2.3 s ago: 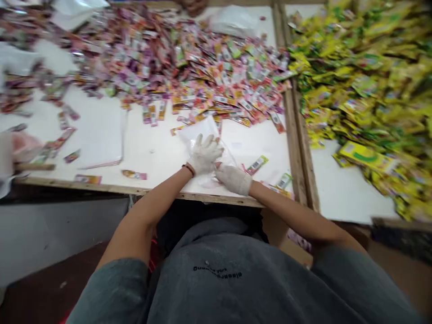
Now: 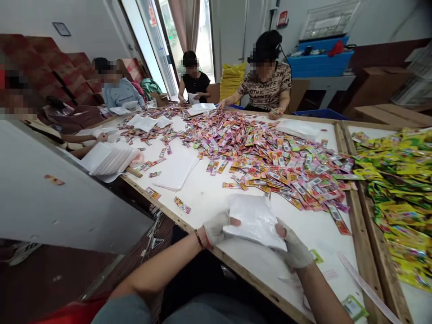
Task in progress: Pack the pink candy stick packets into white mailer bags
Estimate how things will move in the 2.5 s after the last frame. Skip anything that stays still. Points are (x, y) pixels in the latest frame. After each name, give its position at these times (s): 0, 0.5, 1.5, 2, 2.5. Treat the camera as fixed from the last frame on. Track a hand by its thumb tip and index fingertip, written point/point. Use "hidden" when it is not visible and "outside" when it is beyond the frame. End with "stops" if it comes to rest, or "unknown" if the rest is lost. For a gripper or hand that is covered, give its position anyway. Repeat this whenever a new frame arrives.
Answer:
white mailer bag: (255, 221) (177, 120) stops
bunch of pink candy packets: hidden hidden hidden (260, 209) (266, 192)
right hand: (274, 225)/(267, 222) (265, 213)/(266, 213) (292, 224)/(291, 212) (259, 212)/(264, 214) (265, 196)/(268, 194)

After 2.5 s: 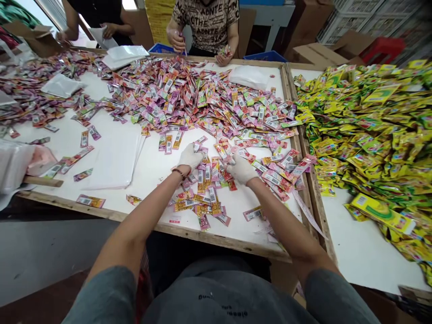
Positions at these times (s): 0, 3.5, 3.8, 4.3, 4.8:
bunch of pink candy packets: (227, 162) (232, 164) (220, 171) (240, 165) (233, 171)
left hand: (202, 156)/(198, 153) (204, 166)/(200, 157) (212, 176)/(207, 168) (204, 179)/(210, 174) (210, 184)/(216, 179)
right hand: (227, 166)/(230, 163) (230, 170)/(229, 166) (222, 175)/(222, 171) (239, 172)/(238, 166) (235, 177)/(236, 172)

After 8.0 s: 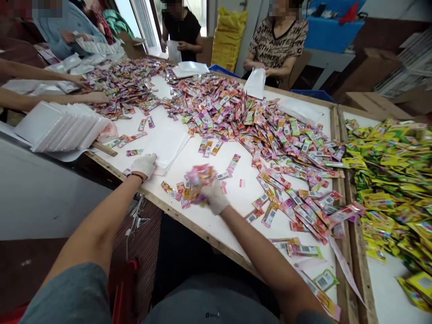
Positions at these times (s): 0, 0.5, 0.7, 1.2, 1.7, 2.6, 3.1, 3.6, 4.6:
white mailer bag: (165, 147) (194, 166) (216, 182) (213, 180) (214, 178) (225, 181) (236, 183) (255, 161) (240, 189)
bunch of pink candy packets: (200, 182) (252, 174) (257, 184) (232, 205) (236, 202) (248, 174) (257, 152) (252, 135) hidden
left hand: (167, 162)/(163, 157) (196, 181)/(200, 175) (223, 203)/(225, 200) (227, 195)/(228, 199) (232, 196)/(234, 192) unknown
right hand: (192, 189)/(200, 183) (243, 174)/(250, 170) (245, 192)/(251, 187) (228, 214)/(232, 201) (231, 210)/(233, 197) unknown

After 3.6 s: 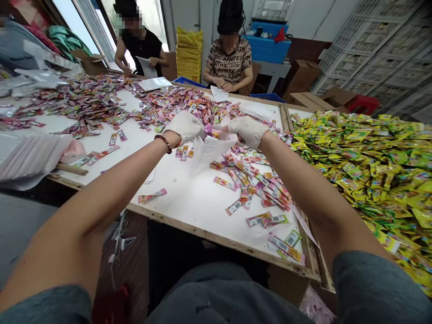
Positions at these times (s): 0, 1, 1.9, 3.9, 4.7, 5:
white mailer bag: (211, 149) (213, 180) (213, 176) (145, 110) stops
bunch of pink candy packets: hidden hidden hidden hidden (204, 180) (224, 176)
bunch of pink candy packets: hidden hidden hidden hidden (236, 183) (241, 174)
left hand: (199, 127)/(197, 132) (224, 190)/(227, 183) (217, 197)/(224, 192) (225, 161)/(220, 153) (200, 183)/(202, 181) (220, 183)/(222, 176)
right hand: (221, 132)/(230, 130) (208, 216)/(211, 215) (238, 219)/(233, 221) (238, 169)/(241, 161) (237, 188)/(235, 187) (242, 179)/(240, 174)

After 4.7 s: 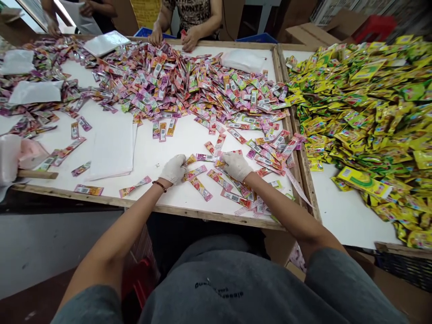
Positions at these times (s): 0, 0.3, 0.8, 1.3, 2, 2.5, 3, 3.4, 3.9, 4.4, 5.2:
bunch of pink candy packets: (188, 162) (209, 154) (198, 158) (212, 169) (236, 198) (205, 191) (216, 158) (216, 170) (208, 178) stops
bunch of pink candy packets: (223, 159) (228, 148) (234, 151) (234, 156) (233, 172) (266, 174) (262, 163) (253, 166) (277, 148) (277, 141) (264, 154)
left hand: (184, 166)/(186, 164) (205, 163)/(207, 154) (198, 167)/(195, 159) (207, 175)/(214, 166) (233, 199)/(237, 194) (200, 186)/(205, 184) (210, 156)/(213, 155) (213, 161)/(213, 165) (204, 173)/(205, 174) stops
right hand: (224, 165)/(223, 163) (229, 154)/(227, 149) (234, 159)/(236, 154) (231, 165)/(234, 159) (233, 182)/(236, 175) (273, 181)/(265, 173) (263, 169)/(259, 161) (251, 171)/(252, 168) (266, 148)/(271, 145) (266, 141)/(269, 141) (249, 158)/(262, 153)

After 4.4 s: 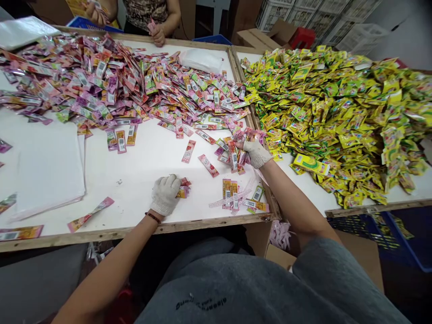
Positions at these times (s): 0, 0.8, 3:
bunch of pink candy packets: (183, 188) (183, 187) (189, 182)
bunch of pink candy packets: (242, 142) (232, 156) (233, 150)
left hand: (178, 184)/(180, 184) (179, 184)/(179, 183) (185, 184)/(188, 175)
right hand: (232, 143)/(236, 143) (219, 162)/(231, 155) (229, 156)/(228, 153)

